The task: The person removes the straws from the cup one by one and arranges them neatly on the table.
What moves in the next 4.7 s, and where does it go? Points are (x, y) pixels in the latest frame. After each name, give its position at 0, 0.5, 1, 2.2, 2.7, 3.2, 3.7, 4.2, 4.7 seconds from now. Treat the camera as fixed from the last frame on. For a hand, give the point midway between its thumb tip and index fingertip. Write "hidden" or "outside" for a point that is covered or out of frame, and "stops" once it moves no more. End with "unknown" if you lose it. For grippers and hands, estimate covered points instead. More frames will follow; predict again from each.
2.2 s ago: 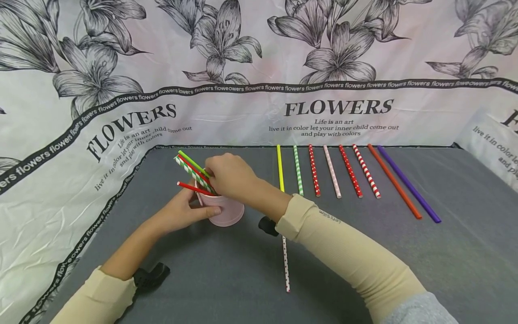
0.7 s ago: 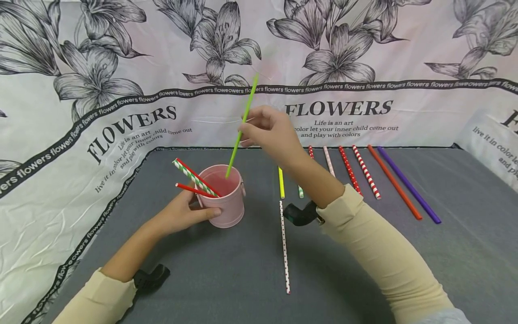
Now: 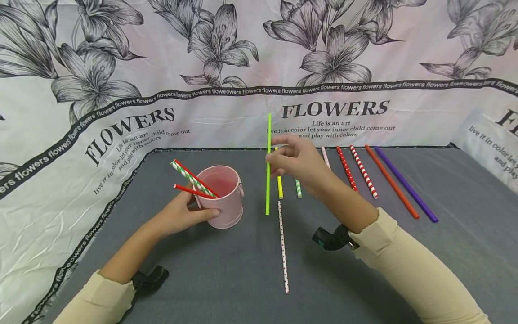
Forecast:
lime green straw: (269, 164) (286, 200) (296, 223) (307, 247) stops
right hand: (272, 151) (288, 182) (294, 203) (303, 236) (304, 237) (306, 233) (286, 209) (236, 183) (213, 192)

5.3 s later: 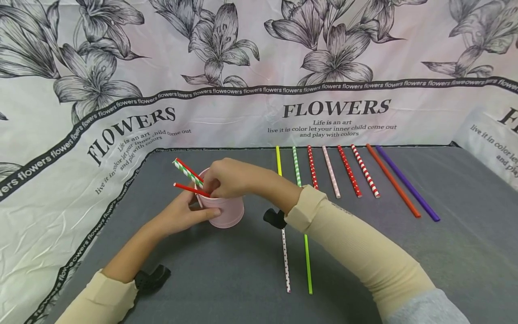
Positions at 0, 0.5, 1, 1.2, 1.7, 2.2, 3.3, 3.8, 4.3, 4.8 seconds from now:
plain red straw: (198, 192) (200, 188) (205, 183) (209, 175) (220, 163) (229, 153) (250, 144) (264, 171) (288, 200) (307, 218)
right hand: (214, 198) (214, 196) (215, 190) (217, 183) (225, 169) (232, 157) (253, 133) (266, 153) (285, 188) (304, 207)

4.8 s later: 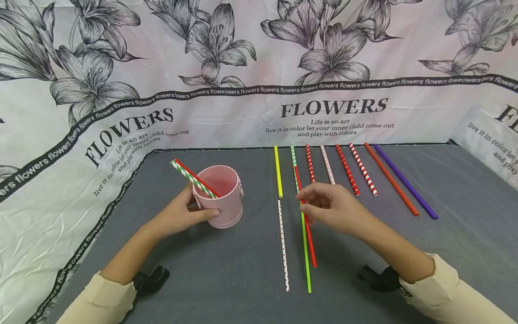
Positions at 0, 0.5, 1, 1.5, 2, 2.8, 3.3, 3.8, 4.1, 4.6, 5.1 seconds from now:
plain red straw: (305, 217) (322, 233) (325, 243) (330, 247) (330, 248) (338, 265) stops
right hand: (302, 206) (318, 223) (320, 233) (323, 237) (323, 236) (299, 208) (249, 183) (217, 180) (214, 187) stops

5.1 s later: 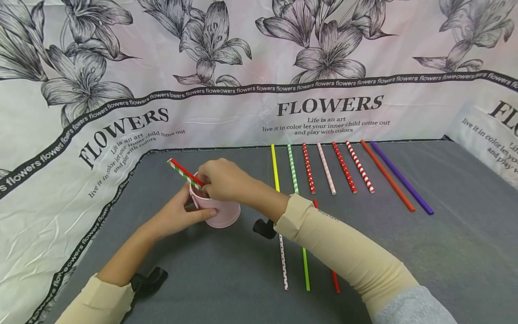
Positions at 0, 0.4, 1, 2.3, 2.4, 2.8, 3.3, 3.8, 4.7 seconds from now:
plain red straw: (195, 179) (195, 178) (195, 172) (225, 147) (228, 145) (235, 144) (244, 159) (263, 180) (309, 206)
right hand: (208, 188) (207, 186) (205, 180) (226, 150) (229, 149) (236, 142) (244, 150) (263, 163) (307, 189)

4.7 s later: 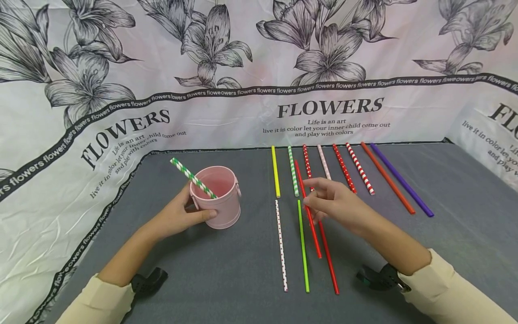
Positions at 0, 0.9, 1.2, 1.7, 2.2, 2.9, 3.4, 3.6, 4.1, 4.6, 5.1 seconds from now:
plain red straw: (308, 209) (343, 234) (350, 239) (357, 244) (357, 247) (356, 246) (355, 246) (338, 209) stops
right hand: (306, 191) (334, 213) (340, 219) (345, 226) (345, 228) (343, 228) (345, 224) (344, 222) (329, 209) (278, 189) (230, 178)

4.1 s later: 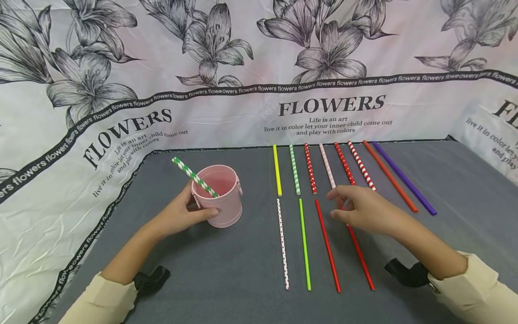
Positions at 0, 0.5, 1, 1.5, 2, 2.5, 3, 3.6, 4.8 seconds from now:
dark green and white striped straw: (197, 177) (197, 177) (197, 177) (197, 177) (196, 177) (197, 177) (199, 175) (200, 170) (218, 160)
right hand: (331, 208) (279, 188) (231, 177) (212, 180) (207, 185) (208, 186) (207, 184) (210, 182) (220, 170)

